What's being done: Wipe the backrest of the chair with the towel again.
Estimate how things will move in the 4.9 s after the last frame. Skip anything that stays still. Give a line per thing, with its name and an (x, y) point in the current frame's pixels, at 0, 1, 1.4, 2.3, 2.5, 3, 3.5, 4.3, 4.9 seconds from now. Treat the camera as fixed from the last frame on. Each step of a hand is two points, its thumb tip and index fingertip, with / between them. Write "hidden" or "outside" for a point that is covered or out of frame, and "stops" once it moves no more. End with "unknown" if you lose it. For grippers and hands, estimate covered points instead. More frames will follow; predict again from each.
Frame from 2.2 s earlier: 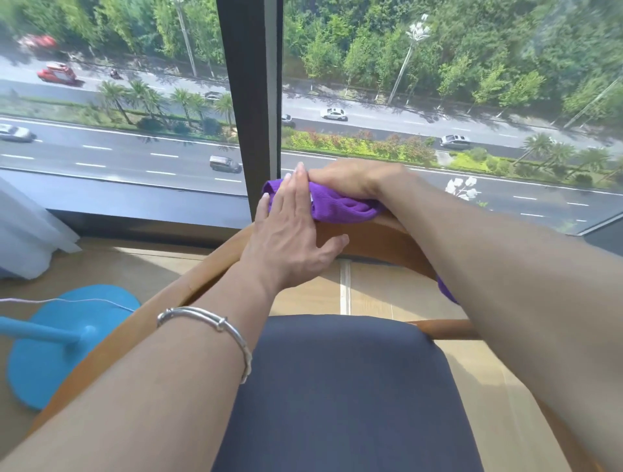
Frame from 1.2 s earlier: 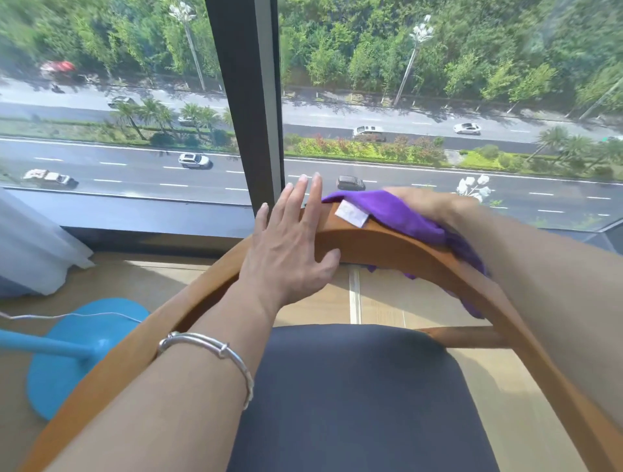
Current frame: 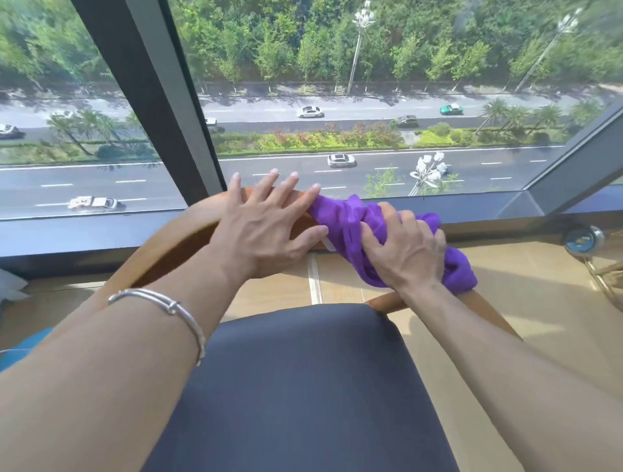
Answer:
purple towel: (375, 236) (411, 273) (492, 333) (524, 375) (483, 330) (577, 449) (562, 436) outside outside
left hand: (324, 223)/(317, 177) (365, 228)/(328, 189) (449, 289)/(415, 238) (470, 288)/(465, 247) (474, 285)/(485, 247) (581, 426)/(556, 360) (601, 426)/(565, 340) outside outside
right hand: (362, 224)/(383, 211) (389, 262)/(416, 229) (461, 339)/(501, 301) (484, 376)/(530, 338) (442, 313)/(481, 278) (520, 448)/(572, 401) (518, 420)/(565, 380) outside outside

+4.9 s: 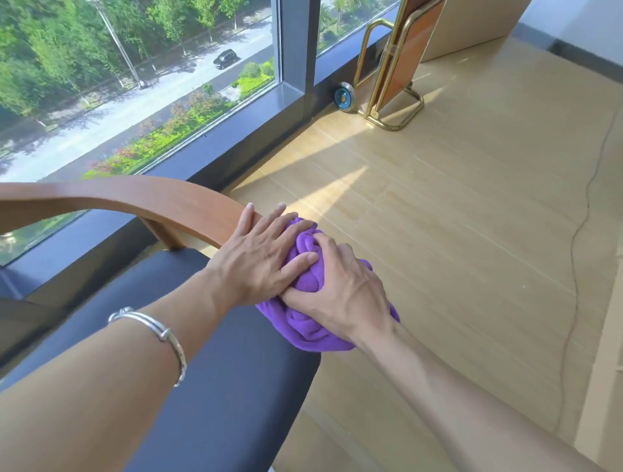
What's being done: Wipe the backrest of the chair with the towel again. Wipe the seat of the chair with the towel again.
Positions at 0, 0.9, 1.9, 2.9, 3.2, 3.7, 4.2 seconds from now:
purple towel: (311, 284) (159, 201) (133, 391) outside outside outside (52, 450)
left hand: (314, 251)/(316, 216) (86, 285)/(71, 238) outside outside outside outside outside
right hand: (278, 286)/(312, 234) (155, 257)/(138, 218) (101, 424)/(106, 348) outside outside outside outside/(25, 454)

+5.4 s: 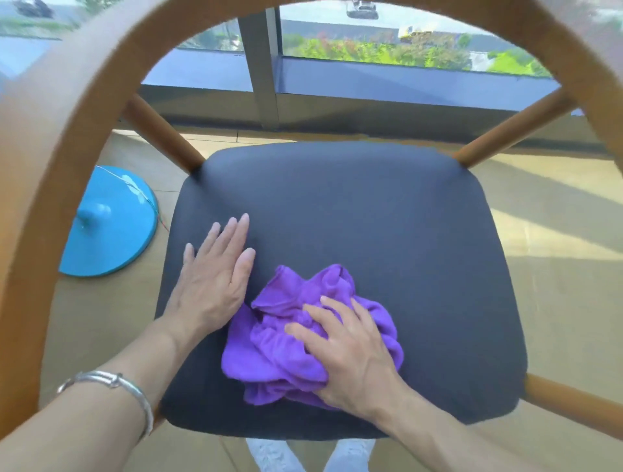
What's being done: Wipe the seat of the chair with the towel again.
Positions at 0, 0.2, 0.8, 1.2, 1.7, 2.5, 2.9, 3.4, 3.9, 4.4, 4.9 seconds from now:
purple towel: (307, 333) (315, 299) (324, 279) (338, 251) (355, 281) (366, 222) (363, 324) (379, 203) (393, 351) (408, 185) (441, 308)
left hand: (248, 250)/(245, 213) (259, 273)/(254, 230) (252, 256)/(240, 214) (257, 263)/(248, 226) (262, 266)/(250, 229) (256, 268)/(249, 230) (253, 269)/(244, 232) (252, 269)/(244, 231) (254, 272)/(245, 236) (334, 263)/(321, 231) (356, 296)/(342, 260)
right hand: (296, 378)/(292, 328) (301, 314)/(300, 274) (309, 299)/(313, 259) (328, 252)/(332, 216) (341, 311)/(348, 265) (346, 240)/(367, 209) (346, 346)/(356, 298) (365, 218)/(387, 191) (377, 388)/(386, 336) (412, 186)/(416, 167) (425, 325)/(449, 284)

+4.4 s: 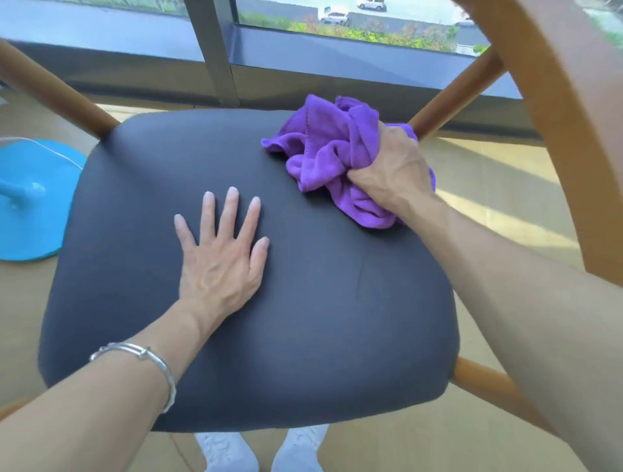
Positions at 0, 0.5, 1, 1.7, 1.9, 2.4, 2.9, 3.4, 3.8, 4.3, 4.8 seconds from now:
purple towel: (346, 156) (368, 286) (370, 334) (377, 170) (384, 199) (394, 313) (285, 309) (132, 264) (140, 202) (318, 163) (380, 233)
left hand: (260, 239)/(250, 204) (283, 274)/(274, 236) (280, 286)/(275, 248) (307, 257)/(298, 219) (311, 266)/(298, 226) (299, 320)/(296, 278) (170, 318)/(168, 277) (52, 291)/(68, 259) (69, 224)/(56, 201) (282, 194)/(272, 154) (347, 276)/(335, 226)
right hand: (347, 155)/(357, 137) (348, 304)/(378, 261) (361, 342)/(389, 305) (377, 176)/(396, 155) (384, 207)/(404, 194) (383, 335)/(415, 321) (255, 328)/(283, 285) (69, 287)/(126, 249) (89, 213)/(114, 170) (294, 159)/(325, 142) (361, 241)/(399, 224)

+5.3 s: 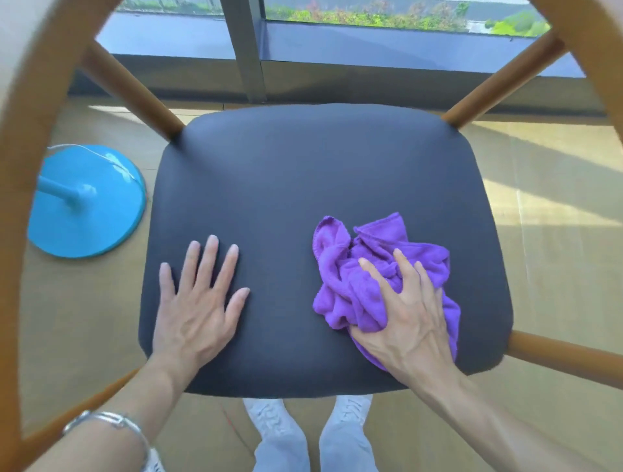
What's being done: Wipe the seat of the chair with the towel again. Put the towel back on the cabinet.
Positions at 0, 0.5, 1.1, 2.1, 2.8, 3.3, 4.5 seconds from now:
purple towel: (382, 284) (320, 186) (302, 254) (291, 199) (300, 262) hidden hidden
left hand: (244, 290)/(231, 255) (213, 262)/(190, 233) (212, 264)/(192, 234) (211, 262)/(193, 228) (233, 254)/(218, 231) unknown
right hand: (344, 322)/(363, 261) (279, 191)/(302, 163) (280, 276)/(287, 239) (263, 217)/(286, 186) (290, 274)/(282, 231) unknown

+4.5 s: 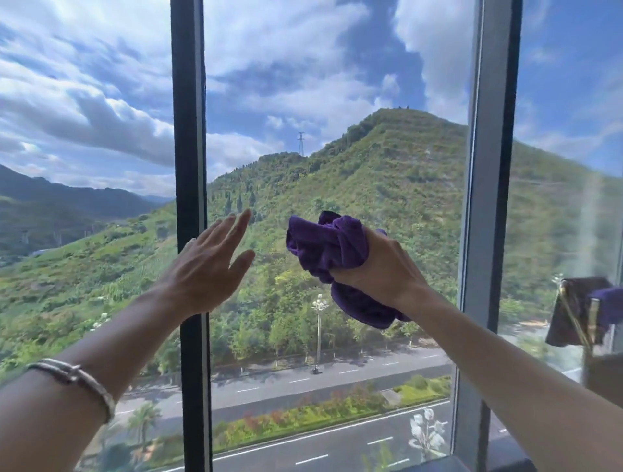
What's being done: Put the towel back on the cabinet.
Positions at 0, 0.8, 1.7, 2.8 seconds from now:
purple towel: (341, 261) outside hidden hidden
left hand: (256, 247)/(245, 203) outside unknown
right hand: (327, 268)/(335, 239) outside unknown

